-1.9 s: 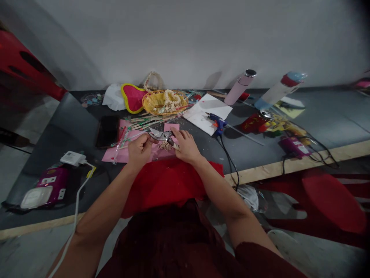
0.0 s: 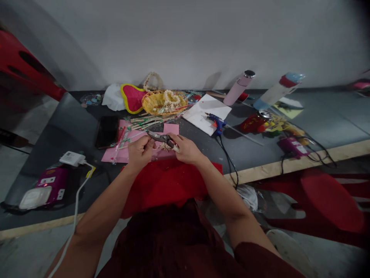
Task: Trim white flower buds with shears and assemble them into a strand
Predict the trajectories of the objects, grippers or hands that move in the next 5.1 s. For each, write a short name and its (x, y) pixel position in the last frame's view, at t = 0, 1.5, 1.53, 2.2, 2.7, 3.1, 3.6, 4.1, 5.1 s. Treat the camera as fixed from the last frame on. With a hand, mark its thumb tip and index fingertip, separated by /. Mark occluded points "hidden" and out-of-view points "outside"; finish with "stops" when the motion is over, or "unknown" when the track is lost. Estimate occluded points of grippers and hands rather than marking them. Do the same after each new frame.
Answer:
right hand: (176, 150)/(167, 135) (175, 147)/(170, 129) (175, 147)/(169, 129) (175, 151)/(165, 137) (176, 147)/(170, 127) (175, 148)/(168, 133) (176, 149)/(168, 132) (176, 150)/(167, 135) (175, 148)/(168, 132)

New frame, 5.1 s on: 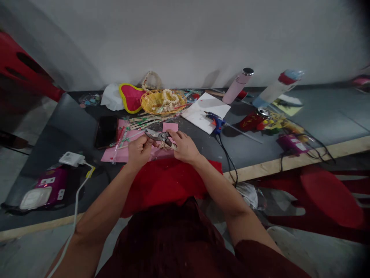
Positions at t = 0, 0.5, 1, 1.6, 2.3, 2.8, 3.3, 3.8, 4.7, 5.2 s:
metal pruning shears: (162, 137) (171, 131) (188, 129) (182, 132) stops
small white flower bud stem: (148, 137) (153, 138) (153, 136) hidden hidden hidden hidden hidden (164, 141) (164, 141)
left hand: (153, 139)/(156, 145) (153, 139)/(156, 141) (154, 138)/(156, 137) (151, 140)/(156, 136) (152, 140)/(156, 137) (155, 141)/(160, 137) (157, 142)/(162, 137) (158, 142)/(161, 138) (162, 144)/(164, 142) (162, 145)/(165, 145)
right hand: (174, 147)/(167, 131) (177, 141)/(174, 128) (183, 137)/(191, 126) (165, 128)/(163, 127) (172, 138)/(170, 138) (175, 143)/(171, 142) (174, 146)/(169, 147) (172, 146)/(168, 146) (168, 143)/(166, 143) (168, 144)/(167, 145)

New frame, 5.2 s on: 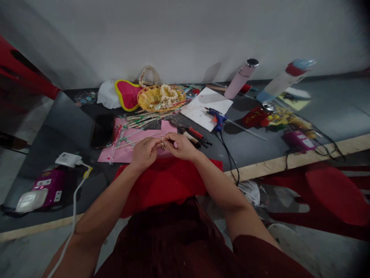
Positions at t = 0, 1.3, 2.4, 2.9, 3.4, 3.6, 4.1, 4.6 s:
small white flower bud stem: (162, 141) (161, 140) (161, 140) (161, 140) (161, 139) (156, 138) (155, 137) (154, 137)
left hand: (159, 144)/(163, 144) (159, 143)/(160, 141) (159, 144)/(160, 141) (159, 144)/(159, 141) (159, 142)/(161, 139) (156, 141)/(158, 138) (154, 140)/(156, 137) (153, 139)/(156, 137)
right hand: (165, 144)/(164, 145) (164, 143)/(163, 142) (164, 142)/(163, 143) (164, 143)/(162, 143) (165, 142)/(163, 141) (169, 141)/(166, 140) (184, 131)/(183, 130) (190, 134)/(192, 137)

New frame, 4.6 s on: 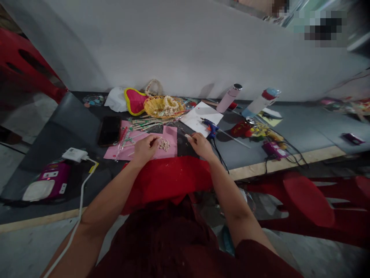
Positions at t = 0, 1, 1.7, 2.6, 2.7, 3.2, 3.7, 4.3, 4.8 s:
metal pruning shears: (187, 137) (170, 138) (171, 140) stops
left hand: (159, 140)/(160, 139) (161, 140)/(162, 140) (162, 141)/(163, 145) (164, 142)/(164, 149) (163, 142)/(163, 148) (163, 142)/(164, 144) (162, 143)/(165, 148) (163, 143)/(165, 146) (164, 143)/(166, 149)
right hand: (189, 138)/(190, 141) (178, 151)/(172, 141) (177, 149)/(173, 136) (177, 149)/(173, 137) (178, 149)/(173, 138) (180, 149)/(175, 134) stops

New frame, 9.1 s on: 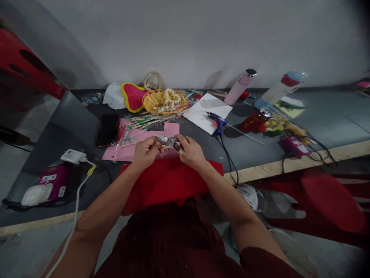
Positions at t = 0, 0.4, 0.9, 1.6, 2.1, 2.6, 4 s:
metal pruning shears: (171, 141) (172, 142) (172, 140) (174, 139) (185, 130) (186, 132) (186, 136)
small white flower bud stem: (158, 141) (159, 143) (159, 140) (160, 139) (158, 136) (164, 141) (170, 147)
left hand: (161, 142)/(162, 150) (163, 144)/(164, 151) (162, 141)/(164, 148) (160, 141)/(162, 145) (157, 138)/(158, 135) (163, 144)/(163, 141) (166, 148)/(165, 150)
right hand: (180, 148)/(175, 136) (179, 148)/(175, 133) (181, 149)/(176, 136) (182, 148)/(178, 131) (184, 140)/(192, 126) (187, 137)/(194, 130) (173, 145)/(171, 154)

